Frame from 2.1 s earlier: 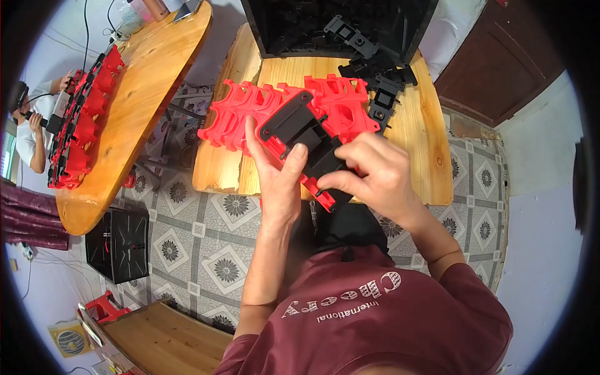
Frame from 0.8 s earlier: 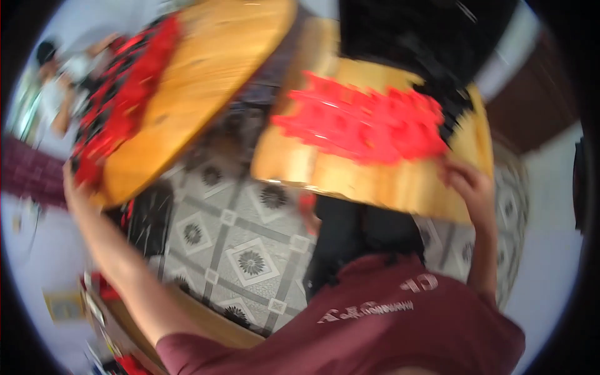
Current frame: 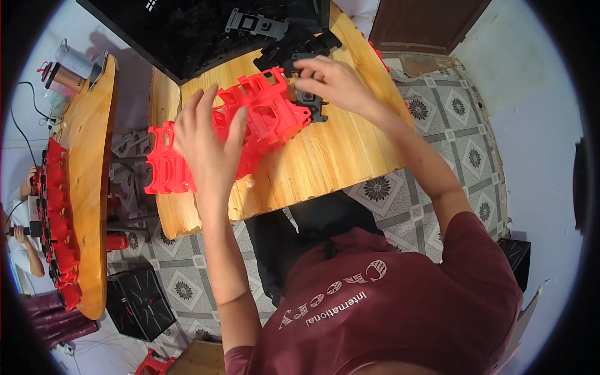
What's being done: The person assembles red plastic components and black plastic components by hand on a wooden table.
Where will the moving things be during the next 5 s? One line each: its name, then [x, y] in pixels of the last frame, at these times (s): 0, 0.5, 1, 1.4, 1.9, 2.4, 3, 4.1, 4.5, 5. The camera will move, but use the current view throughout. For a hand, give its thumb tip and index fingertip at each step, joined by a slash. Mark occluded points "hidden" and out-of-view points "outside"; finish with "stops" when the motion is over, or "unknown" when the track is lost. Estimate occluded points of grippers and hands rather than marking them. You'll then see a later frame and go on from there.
red plastic toy car shell: [281, 105] [297, 101] [344, 89] [293, 199] [273, 168] [276, 178] [261, 173] [69, 290] hidden hidden
black plastic chassis plate: [309, 94] [309, 94] [336, 86] [352, 83] [294, 153] [283, 163] [277, 167] [63, 285] hidden hidden
red plastic toy car shell: [255, 114] [255, 114] [255, 114] [255, 114] [255, 114] [255, 114] [255, 114] [255, 114] [295, 108] [285, 183]
left hand: [240, 109]/[216, 88] [276, 117]/[262, 91] [318, 111]/[284, 75] [250, 205]/[281, 158] [251, 170]/[256, 146] [257, 175]/[245, 144] [263, 171]/[209, 146] [61, 289]/[74, 314] [243, 141]/[232, 116] [255, 184]/[254, 157]
right hand: [300, 85]/[297, 65] [296, 70]/[293, 60] [364, 45]/[345, 29] [357, 84]/[360, 74] [330, 185]/[309, 163] [320, 191]/[298, 178] [249, 145]/[232, 121] [303, 90]/[304, 70] [296, 136]/[298, 99] [270, 61]/[265, 50]

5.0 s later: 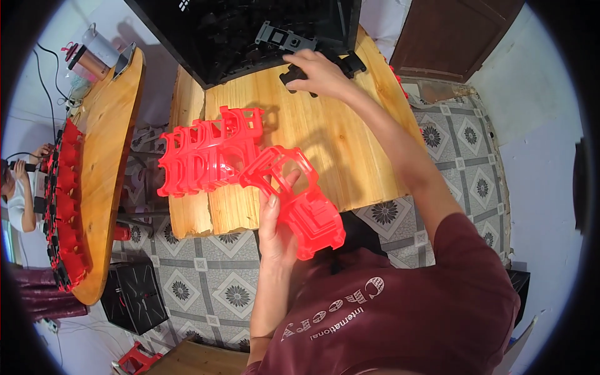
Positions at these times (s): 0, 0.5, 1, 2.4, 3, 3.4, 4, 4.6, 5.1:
red plastic toy car shell: [298, 199] [282, 211] [286, 205] [282, 192] [103, 117] [86, 114] [93, 109] stops
black plastic chassis plate: [323, 73] [334, 118] [335, 135] [294, 197] [92, 107] [87, 108] [77, 111] stops
red plastic toy car shell: [242, 141] [242, 141] [242, 141] [242, 141] [242, 141] [242, 141] [271, 146] [340, 216] [305, 164]
black plastic chassis plate: [302, 72] [302, 72] [302, 72] [302, 72] [302, 72] [302, 72] [302, 72] [331, 77] [332, 146]
left hand: [272, 197]/[272, 170] [253, 219]/[246, 194] [266, 213]/[246, 188] [295, 202]/[228, 179] [83, 116]/[87, 131] [84, 90]/[71, 112] [233, 134]/[234, 107] [271, 193]/[299, 170] [249, 145]/[278, 143]
right hand: [293, 78]/[289, 66] [347, 133]/[354, 113] [324, 125]/[310, 127] [289, 178]/[272, 141] [312, 176]/[302, 140] [282, 141]/[273, 106] [295, 127]/[296, 122] [316, 79]/[316, 70] [356, 151]/[345, 148]

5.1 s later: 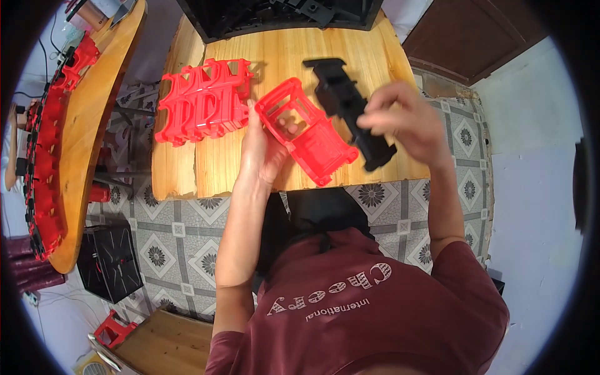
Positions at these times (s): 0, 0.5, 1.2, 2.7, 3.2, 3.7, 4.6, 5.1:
red plastic toy car shell: [306, 131] [296, 141] [291, 132] [66, 94] [73, 85] stops
black plastic chassis plate: [350, 112] [312, 134] [305, 127] [49, 92] [38, 102] stops
red plastic toy car shell: [230, 96] [230, 96] [230, 96] [230, 96] [253, 95] [287, 185] [261, 138] [253, 141]
black plastic chassis plate: [305, 7] [305, 7] [305, 7] [305, 7] [305, 7] [305, 7] [273, 122] [265, 131]
left hand: [250, 102]/[281, 104] [252, 96]/[287, 100] [277, 98]/[279, 94] [43, 94]/[60, 92] [215, 88]/[209, 72] [278, 163]/[287, 127] [225, 114]/[234, 100] [247, 116]/[230, 100]
right hand: [372, 124]/[362, 118] [336, 157]/[324, 153] [321, 150]/[312, 129] [262, 71]/[266, 52] [273, 67]/[270, 71] [303, 96]/[287, 88] [299, 152]/[291, 128] [294, 161]/[283, 140]

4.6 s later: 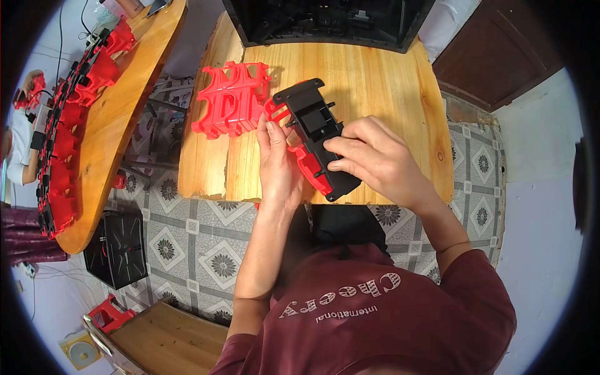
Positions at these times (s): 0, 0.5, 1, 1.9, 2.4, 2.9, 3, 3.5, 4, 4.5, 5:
red plastic toy car shell: [298, 150] [293, 154] [280, 138] [69, 134] hidden hidden hidden hidden hidden hidden hidden
black plastic chassis plate: [319, 139] [307, 145] [295, 148] [56, 125] hidden hidden hidden hidden hidden hidden hidden
red plastic toy car shell: [247, 97] [247, 97] [247, 97] [252, 98] [333, 101] [314, 158] [305, 156] [297, 139] [291, 144] [299, 148] [245, 152]
black plastic chassis plate: hidden hidden hidden hidden hidden hidden hidden [298, 95] [305, 136] [312, 146] [237, 171]
left hand: [267, 122]/[274, 109] [291, 129]/[271, 109] [276, 138]/[227, 98] [71, 99]/[67, 121] [253, 85]/[249, 57] [271, 158]/[287, 128] [264, 150]/[278, 126] [257, 121]/[284, 111] [262, 125]/[283, 112] [305, 141]/[272, 108] [282, 156]/[213, 118]
right hand: [338, 169]/[335, 146] [331, 177]/[325, 156] [310, 147]/[298, 77] [254, 80]/[268, 55] [350, 75]/[342, 71] [270, 28]/[272, 23] [264, 26]/[269, 19] [340, 113]/[327, 98] [334, 158]/[320, 138] [308, 121]/[306, 84] [306, 182]/[287, 113]

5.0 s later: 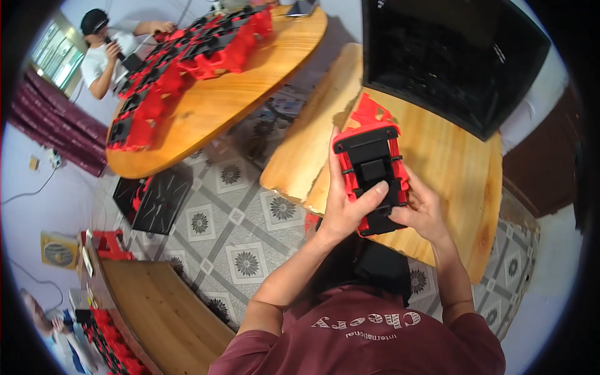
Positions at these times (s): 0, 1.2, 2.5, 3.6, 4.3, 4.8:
red plastic toy car shell: [370, 169] [199, 82] stops
black plastic chassis plate: [373, 178] [184, 71] stops
red plastic toy car shell: [367, 112] [352, 129] [351, 171] [375, 192] [382, 193] [369, 159]
black plastic chassis plate: hidden hidden [430, 165] [385, 175] [387, 195] [365, 163]
left hand: [383, 185]/[334, 133] [303, 119]/[304, 119] [322, 153]/[344, 151] [375, 191]/[339, 147] [381, 183]/[349, 147] [323, 127]/[346, 122]
right hand: [390, 212]/[390, 155] [371, 110]/[366, 108] [454, 163]/[451, 150] [397, 190]/[416, 195] [395, 147]/[388, 136] [398, 196]/[386, 152]

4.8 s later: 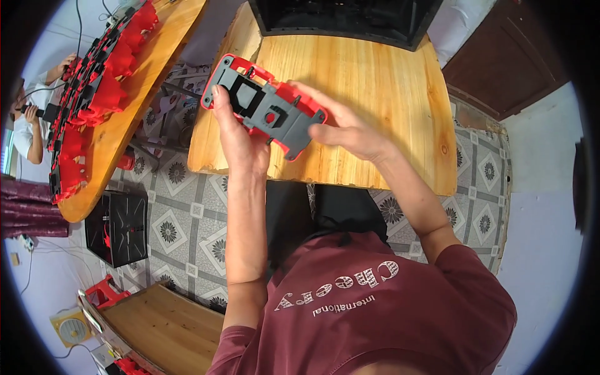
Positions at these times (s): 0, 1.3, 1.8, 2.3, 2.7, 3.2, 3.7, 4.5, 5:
red plastic toy car shell: [71, 178] [66, 185] [54, 175] [52, 180] [37, 196] [37, 196] hidden hidden hidden
black plastic chassis plate: [55, 183] [56, 180] [49, 172] [44, 175] [32, 190] [32, 190] hidden hidden hidden
red plastic toy car shell: [101, 99] [101, 99] [101, 99] [101, 99] [100, 106] [75, 186] [59, 186] hidden hidden
black plastic chassis plate: [83, 97] [83, 97] [83, 97] [83, 97] [87, 104] [60, 182] [45, 181] hidden hidden
red plastic toy car shell: [264, 101] [59, 206] [68, 202] [59, 212] [56, 188] [37, 203] hidden hidden hidden
black plastic chassis plate: [262, 107] [50, 204] [61, 191] [49, 210] [48, 178] [30, 197] hidden hidden hidden
left hand: [211, 89]/[239, 75] [43, 202]/[50, 194] [37, 200]/[48, 195] [48, 215]/[49, 221] [43, 196]/[48, 202] [77, 188]/[58, 199] [59, 192]/[53, 199] [431, 233]/[445, 224] [427, 169]/[417, 162]
right hand: [309, 128]/[293, 89] [74, 193]/[60, 155] [76, 198]/[58, 167] [78, 168]/[55, 157] [81, 145]/[59, 131] [83, 184]/[58, 158] [286, 69]/[281, 36] [448, 105]/[456, 101] [414, 52]/[420, 41]

